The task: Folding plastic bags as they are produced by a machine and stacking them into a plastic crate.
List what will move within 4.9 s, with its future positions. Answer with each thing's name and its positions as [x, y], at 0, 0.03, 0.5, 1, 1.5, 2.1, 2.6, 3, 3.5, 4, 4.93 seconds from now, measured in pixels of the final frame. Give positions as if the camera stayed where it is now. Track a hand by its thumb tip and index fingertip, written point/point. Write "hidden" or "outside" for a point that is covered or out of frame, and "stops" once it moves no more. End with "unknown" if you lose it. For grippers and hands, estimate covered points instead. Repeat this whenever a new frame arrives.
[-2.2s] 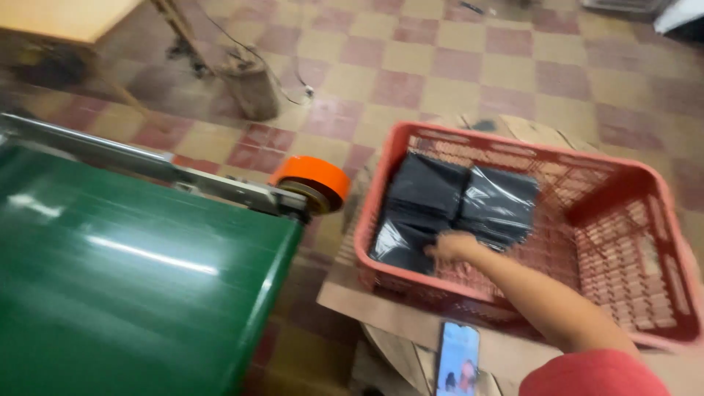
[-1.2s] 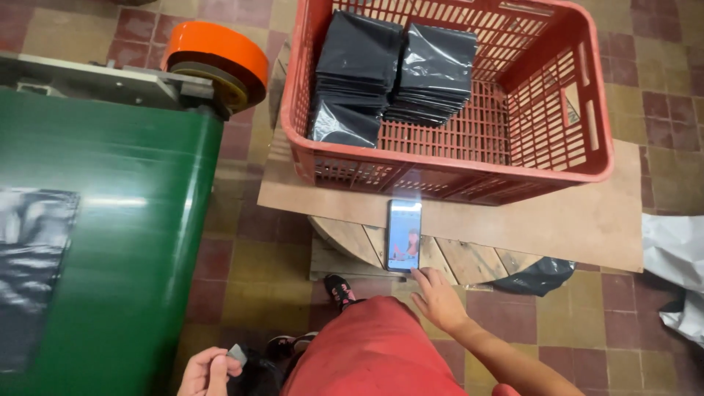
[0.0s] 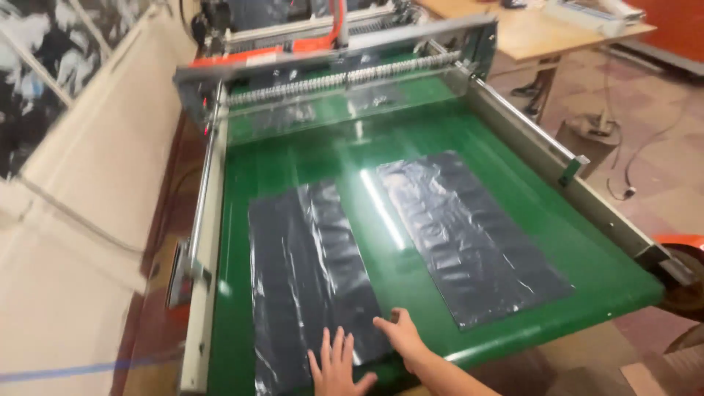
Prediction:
black plastic bag: [311, 284] [311, 284] [306, 275] [311, 281] [309, 247] [311, 244] [302, 254] [306, 261] [308, 265] [313, 275] [303, 301]
left hand: [375, 374]/[349, 333] [375, 375]/[348, 332] [360, 348]/[340, 325] [272, 359]/[278, 347] [261, 219]/[258, 216] [284, 216]/[285, 220] [237, 246]/[268, 246] [263, 267]/[250, 258] [305, 282]/[284, 253] [303, 314]/[305, 313] [335, 298]/[321, 283]
right hand: [375, 319]/[390, 311] [372, 314]/[389, 310] [358, 319]/[369, 312] [396, 333]/[392, 323] [344, 187]/[343, 204] [330, 210]/[335, 201] [346, 245]/[335, 240] [349, 263]/[342, 256] [309, 268]/[313, 238] [309, 317]/[296, 299] [504, 265]/[515, 272]

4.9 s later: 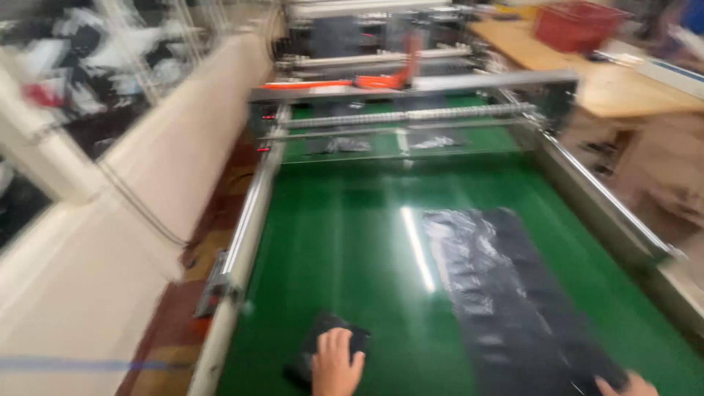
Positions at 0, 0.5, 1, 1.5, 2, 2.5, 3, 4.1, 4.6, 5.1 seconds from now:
black plastic bag: [517, 303] [517, 303] [498, 305] [504, 354] [487, 343] [492, 331] [496, 351] [524, 360] [541, 361] [434, 352]
left hand: [362, 356]/[350, 336] outside outside [486, 375]/[477, 373] [438, 278]/[428, 274] [489, 299]/[491, 303] [440, 315]/[448, 324] [514, 328]/[491, 332] [519, 328]/[508, 322] [404, 343]/[395, 336]
right hand: [567, 364]/[580, 374] [597, 386]/[642, 395] [615, 357]/[618, 337] [630, 384]/[604, 368] [525, 278]/[539, 274] [523, 272]/[525, 265] [588, 369]/[572, 356] [553, 381]/[544, 377] [560, 376]/[543, 376] [438, 361]/[440, 349]

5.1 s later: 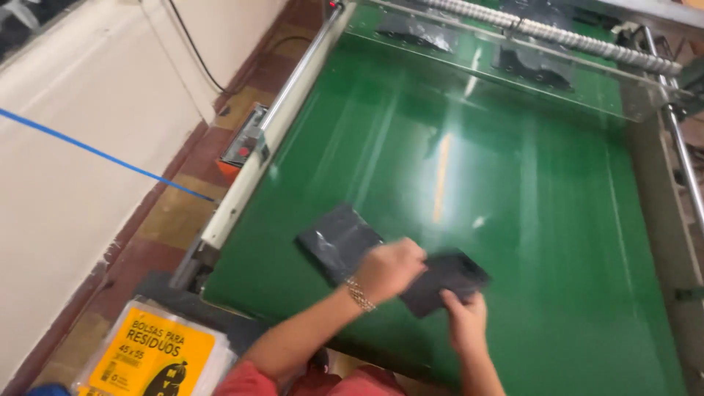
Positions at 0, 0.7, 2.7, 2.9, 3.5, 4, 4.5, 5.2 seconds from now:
black plastic bag: [442, 283] [347, 245] outside outside outside stops
left hand: [424, 266]/[419, 257] [344, 227]/[330, 213] outside outside outside outside outside outside
right hand: [444, 291]/[449, 282] [362, 254]/[392, 235] outside outside outside outside outside outside

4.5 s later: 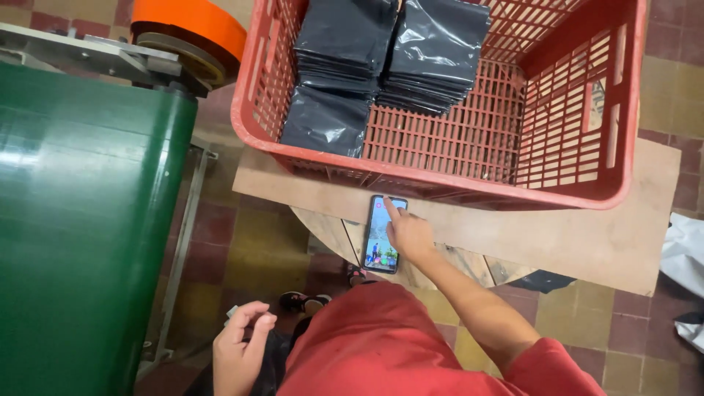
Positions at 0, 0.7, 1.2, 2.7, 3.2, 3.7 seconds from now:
left hand: [267, 318]/[268, 310] [248, 328]/[249, 318] [241, 337]/[241, 326] unknown
right hand: [391, 224]/[387, 198] [371, 280]/[373, 271] [352, 292]/[349, 289] unknown

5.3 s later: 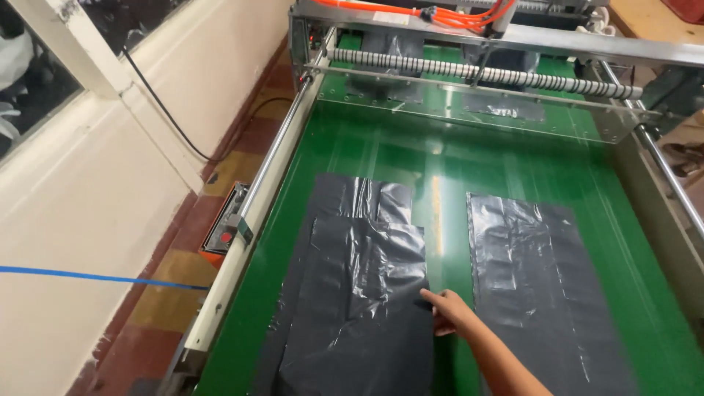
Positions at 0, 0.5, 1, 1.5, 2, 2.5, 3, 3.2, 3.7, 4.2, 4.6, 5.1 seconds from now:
black plastic bag: [352, 297] [345, 280] [342, 282] [342, 287] [338, 284] [337, 284] [333, 287] [341, 291] [359, 286] [358, 264] [358, 257] [354, 279]
right hand: [419, 290]/[430, 303] [388, 217]/[394, 212] [399, 207]/[401, 205] [397, 328]/[406, 322] [388, 382]/[408, 352] [399, 369]/[399, 367] [375, 376]/[393, 353] [388, 386]/[405, 352] [451, 260]/[421, 278] [395, 227]/[404, 204] [396, 225]/[405, 210] [417, 275]/[414, 267]

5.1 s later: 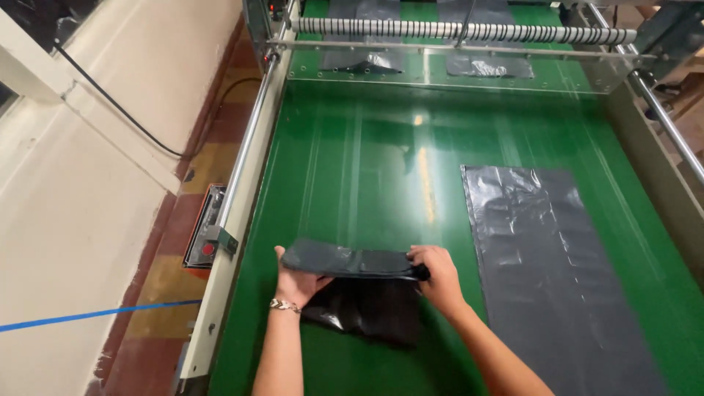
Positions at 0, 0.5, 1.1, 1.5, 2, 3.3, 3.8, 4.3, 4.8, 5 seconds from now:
black plastic bag: [354, 284] [359, 267] [359, 279] [363, 282] [361, 290] [377, 318] stops
black plastic bag: [550, 280] [550, 280] [550, 280] [550, 280] [550, 280] [550, 280] [530, 286] [540, 303] [507, 275] [497, 271]
left hand: [278, 246]/[318, 248] [329, 243]/[363, 252] [276, 250]/[312, 251] [342, 275]/[326, 252] [327, 325]/[321, 299] outside/[525, 377] outside/[535, 390] outside [494, 233]/[482, 235] [475, 226]/[461, 226]
right hand: [419, 268]/[415, 262] [408, 228]/[406, 219] [418, 293]/[409, 290] [382, 316]/[389, 283] [404, 286]/[419, 253] [632, 391]/outside [645, 383]/[658, 369] outside [594, 261]/[601, 255] [572, 236]/[577, 234]

